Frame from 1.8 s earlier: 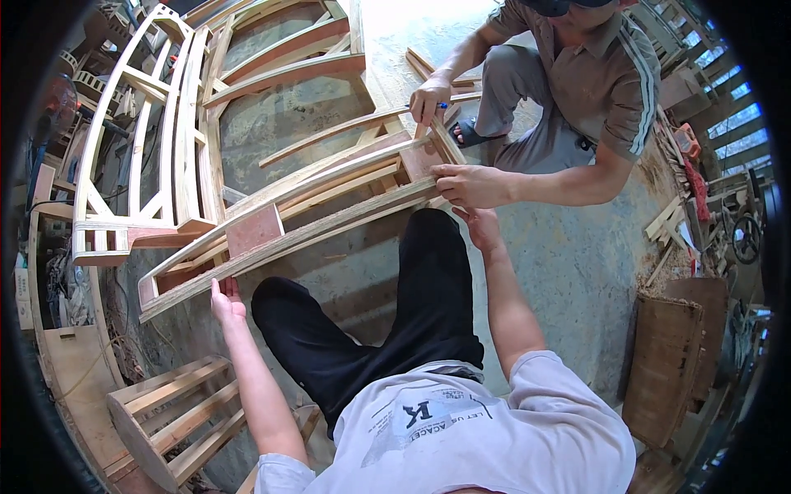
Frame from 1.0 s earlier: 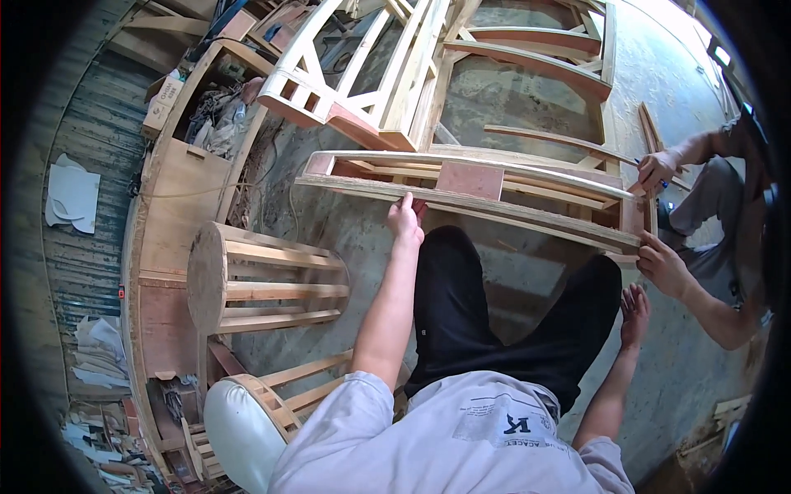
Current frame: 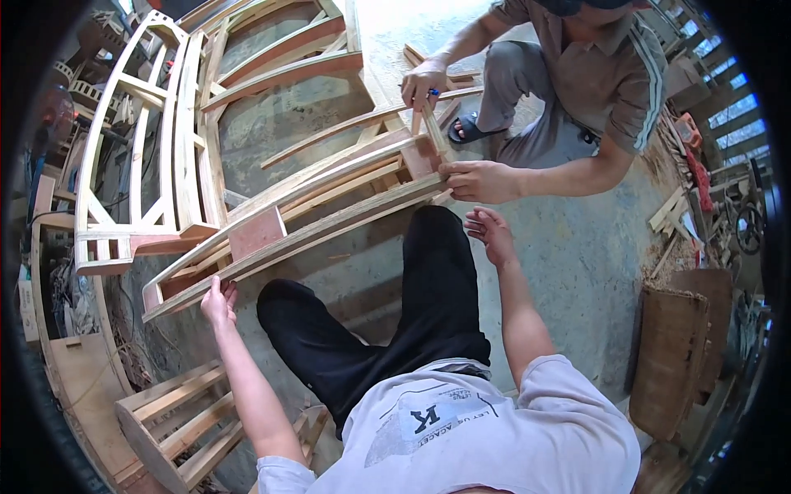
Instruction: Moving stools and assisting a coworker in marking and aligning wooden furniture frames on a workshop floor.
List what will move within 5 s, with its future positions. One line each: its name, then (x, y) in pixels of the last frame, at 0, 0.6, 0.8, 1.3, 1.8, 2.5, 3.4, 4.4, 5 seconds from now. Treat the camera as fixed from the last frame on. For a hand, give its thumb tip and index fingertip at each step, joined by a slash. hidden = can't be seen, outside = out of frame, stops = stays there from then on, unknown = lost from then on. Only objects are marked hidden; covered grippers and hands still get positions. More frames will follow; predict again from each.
left hand: (214, 275)/(221, 277) (209, 278)/(216, 278) (208, 278)/(214, 279) (207, 282)/(214, 284) (207, 290)/(214, 291) (211, 282)/(218, 284) (209, 279)/(217, 281) stops
right hand: (484, 212)/(477, 209) (482, 219)/(475, 216) (480, 220)/(474, 218) (467, 226)/(463, 224) (439, 259)/(433, 243) (445, 234)/(446, 234) (461, 230)/(455, 232) (464, 222)/(457, 222) (459, 220)/(454, 219)

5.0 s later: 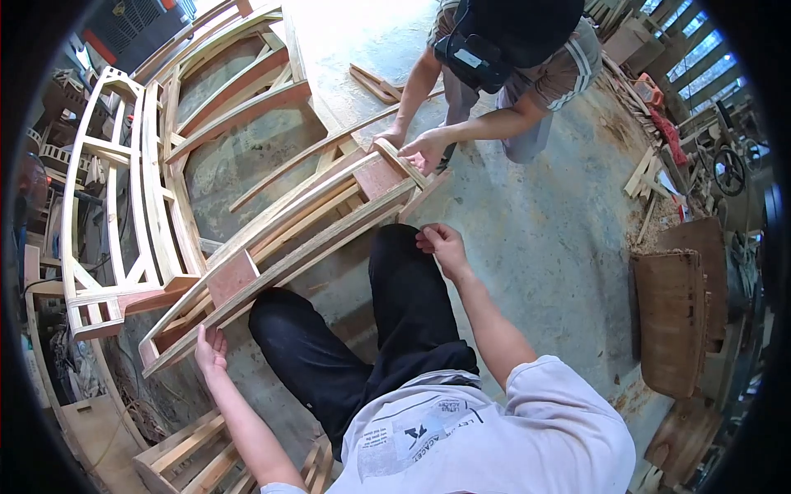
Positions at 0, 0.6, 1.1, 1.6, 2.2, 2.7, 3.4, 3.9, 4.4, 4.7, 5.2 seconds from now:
long narrow wooden frame with plywood blocks: (279, 249) (278, 247) (279, 249) (275, 250) (274, 250) (274, 251) (274, 254) (274, 254) (267, 259) (246, 279) (250, 267)
right hand: (427, 230)/(422, 230) (430, 185)/(423, 183) (432, 184)/(424, 183) (429, 186)/(422, 188) (428, 189)/(421, 182) (428, 189)/(418, 182) (428, 188)/(419, 182) (431, 189)/(421, 183) (435, 195)/(427, 190) (421, 229)/(418, 227) (447, 223)/(441, 221)

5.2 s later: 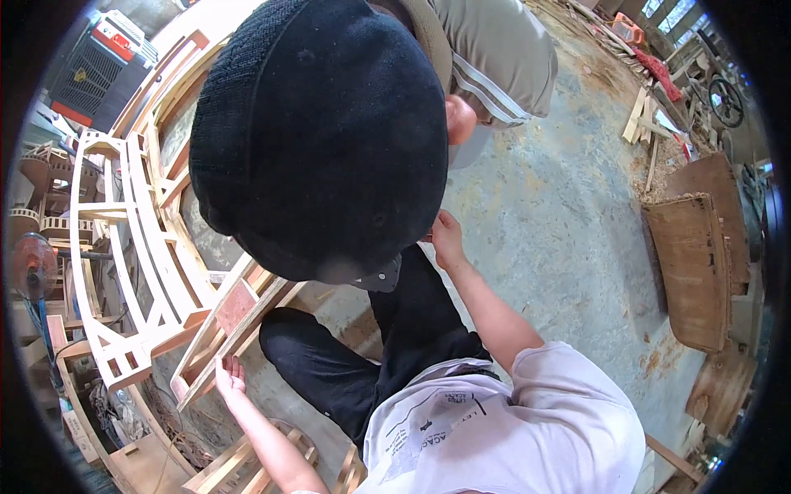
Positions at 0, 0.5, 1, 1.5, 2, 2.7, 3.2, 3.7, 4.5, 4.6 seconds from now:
long narrow wooden frame with plywood blocks: (256, 291) (280, 266) stops

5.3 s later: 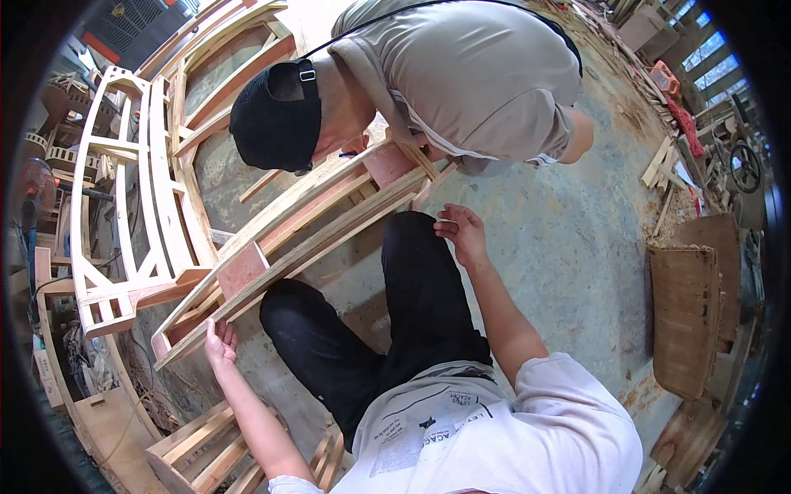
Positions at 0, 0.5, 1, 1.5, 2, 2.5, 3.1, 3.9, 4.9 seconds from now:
long narrow wooden frame with plywood blocks: (290, 240) (291, 242) (292, 239) (291, 243) (281, 247) (273, 260) (292, 238) (289, 239) (283, 241)
curved L-shaped wooden piece: (418, 156) (418, 156) (418, 156) (418, 156) (418, 156) (418, 156) (418, 156) (418, 156) (403, 179)
right hand: (455, 208)/(447, 206) (454, 208)/(446, 207) (436, 221)/(430, 220) (426, 229)/(422, 230) (434, 219)/(429, 222) (459, 208)/(453, 207) (453, 216)/(445, 215) (455, 214)/(445, 214) (430, 235)/(414, 233)

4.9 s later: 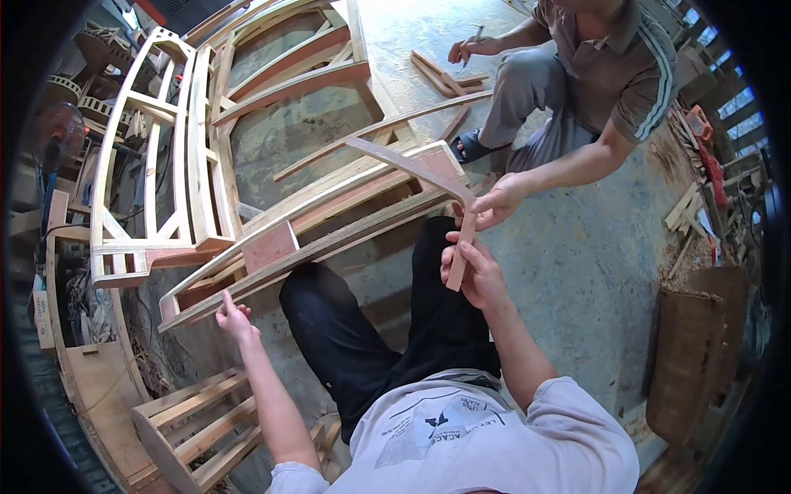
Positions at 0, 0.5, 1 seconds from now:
curved L-shaped wooden piece: (445, 184) (373, 251) (267, 224)
curved L-shaped wooden piece: (460, 200) (460, 200) (493, 195)
left hand: (223, 290)/(231, 302) (327, 271)/(315, 248) (262, 274)/(259, 285)
right hand: (464, 242)/(449, 238) (417, 284)/(397, 284) (510, 212)/(506, 220)

